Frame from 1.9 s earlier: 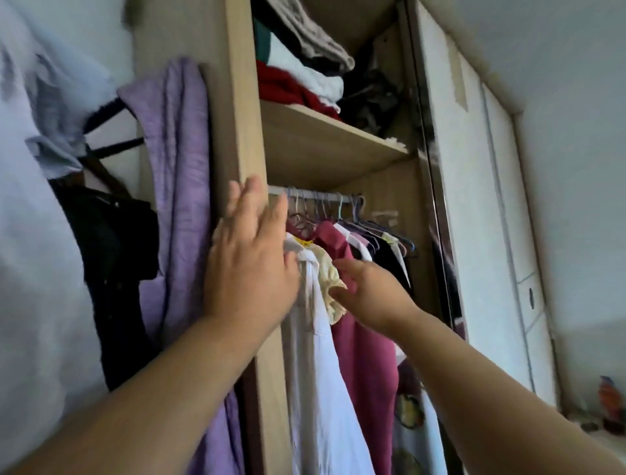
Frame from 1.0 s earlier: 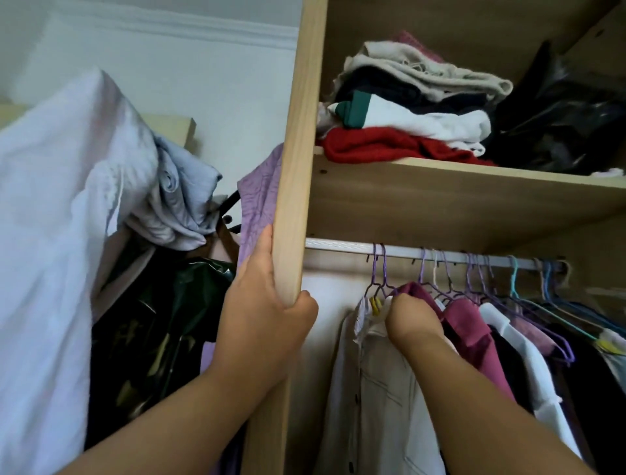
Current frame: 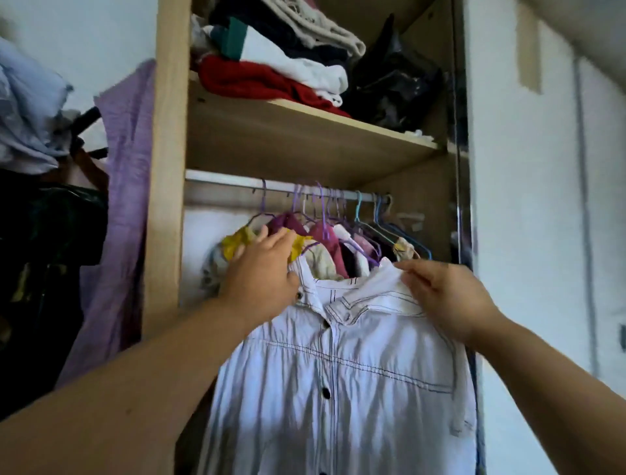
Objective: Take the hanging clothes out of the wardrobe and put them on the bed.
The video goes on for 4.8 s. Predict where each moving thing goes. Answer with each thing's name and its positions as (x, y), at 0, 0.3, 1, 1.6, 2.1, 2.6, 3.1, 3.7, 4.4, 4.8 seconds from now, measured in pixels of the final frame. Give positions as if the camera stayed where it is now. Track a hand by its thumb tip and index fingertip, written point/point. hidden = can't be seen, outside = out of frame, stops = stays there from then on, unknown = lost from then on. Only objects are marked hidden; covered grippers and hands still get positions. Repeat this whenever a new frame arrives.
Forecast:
white button shirt with dark stitching on hanger: (337, 377) outside hidden hidden hidden hidden hidden hidden hidden hidden
floral dress with yellow collar on hanger: (235, 250) (235, 250) (235, 250) (235, 250) (235, 250) (235, 250) (235, 250) (235, 250) (255, 314) (259, 302)
left hand: (291, 268)/(290, 225) (343, 373)/(329, 389) unknown
right hand: (403, 276)/(389, 265) (538, 425)/(511, 408) unknown

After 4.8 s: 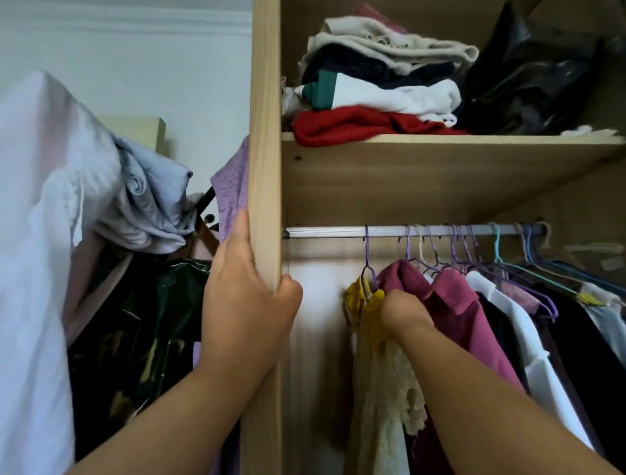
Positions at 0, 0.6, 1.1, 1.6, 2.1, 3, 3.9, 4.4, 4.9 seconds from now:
floral dress with yellow collar on hanger: (379, 387) (434, 411) outside hidden hidden hidden hidden hidden hidden
magenta collared shirt on hanger: (468, 338) (468, 338) (468, 338) (468, 338) (468, 338) (468, 338) (468, 338) (468, 338) (446, 411)
left hand: (286, 276)/(244, 202) (311, 296)/(267, 210) outside/(532, 396) unknown
right hand: (392, 314)/(390, 304) (484, 299)/(493, 309) outside unknown

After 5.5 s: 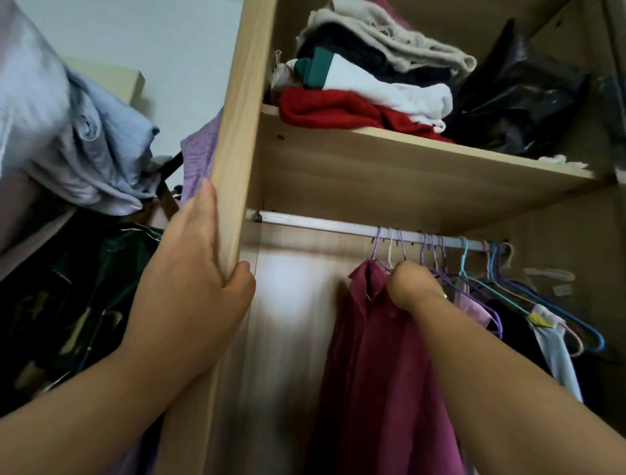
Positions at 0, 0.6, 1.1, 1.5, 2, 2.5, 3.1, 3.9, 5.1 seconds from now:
magenta collared shirt on hanger: (381, 382) (421, 408) outside hidden hidden hidden hidden hidden hidden
left hand: (248, 260)/(207, 175) (239, 271)/(209, 190) (474, 472)/(451, 367) outside unknown
right hand: (401, 280)/(400, 282) (455, 269)/(463, 282) outside unknown

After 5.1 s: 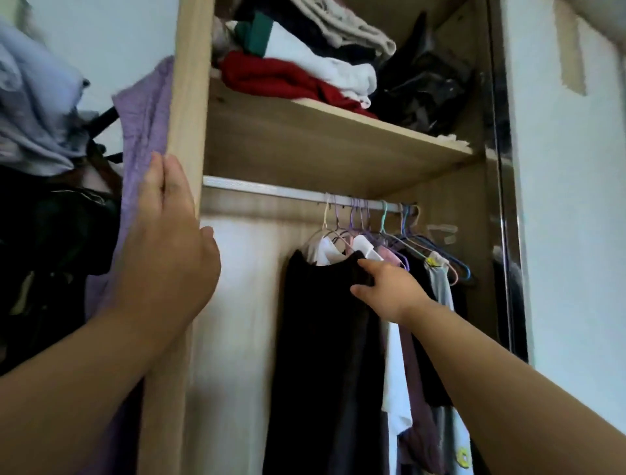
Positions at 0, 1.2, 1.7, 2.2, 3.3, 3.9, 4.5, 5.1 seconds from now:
black skirt on white hanger: (328, 367) (366, 341) outside outside hidden hidden hidden hidden
left hand: (202, 229)/(163, 156) (197, 228)/(180, 163) (351, 337)/(352, 289) outside unknown
right hand: (352, 285)/(359, 257) (391, 235)/(391, 241) (521, 338)/(518, 346) unknown

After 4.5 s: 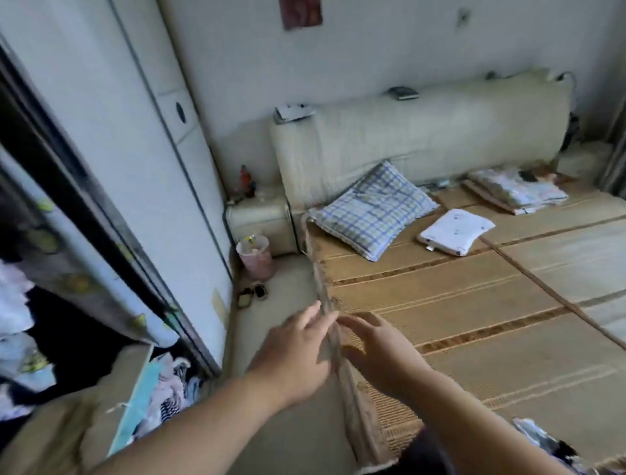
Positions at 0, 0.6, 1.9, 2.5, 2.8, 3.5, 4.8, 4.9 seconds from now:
white polo shirt on hanger: outside outside outside outside outside (71, 258) outside outside
left hand: (335, 352)/(336, 299) outside unknown
right hand: (338, 344)/(332, 310) outside outside outside outside (58, 164)/(43, 157) outside outside

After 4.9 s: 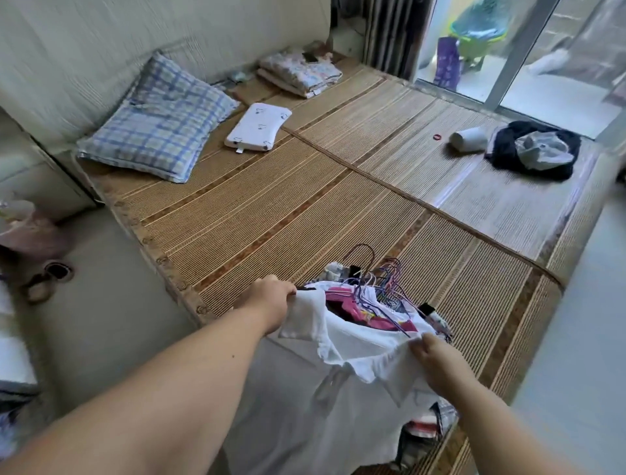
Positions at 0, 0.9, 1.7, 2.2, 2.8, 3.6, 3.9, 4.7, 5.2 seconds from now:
white polo shirt on hanger: (328, 392) (154, 347) hidden hidden hidden hidden hidden hidden hidden
left hand: (285, 291)/(296, 292) outside unknown
right hand: (413, 340)/(418, 351) outside unknown

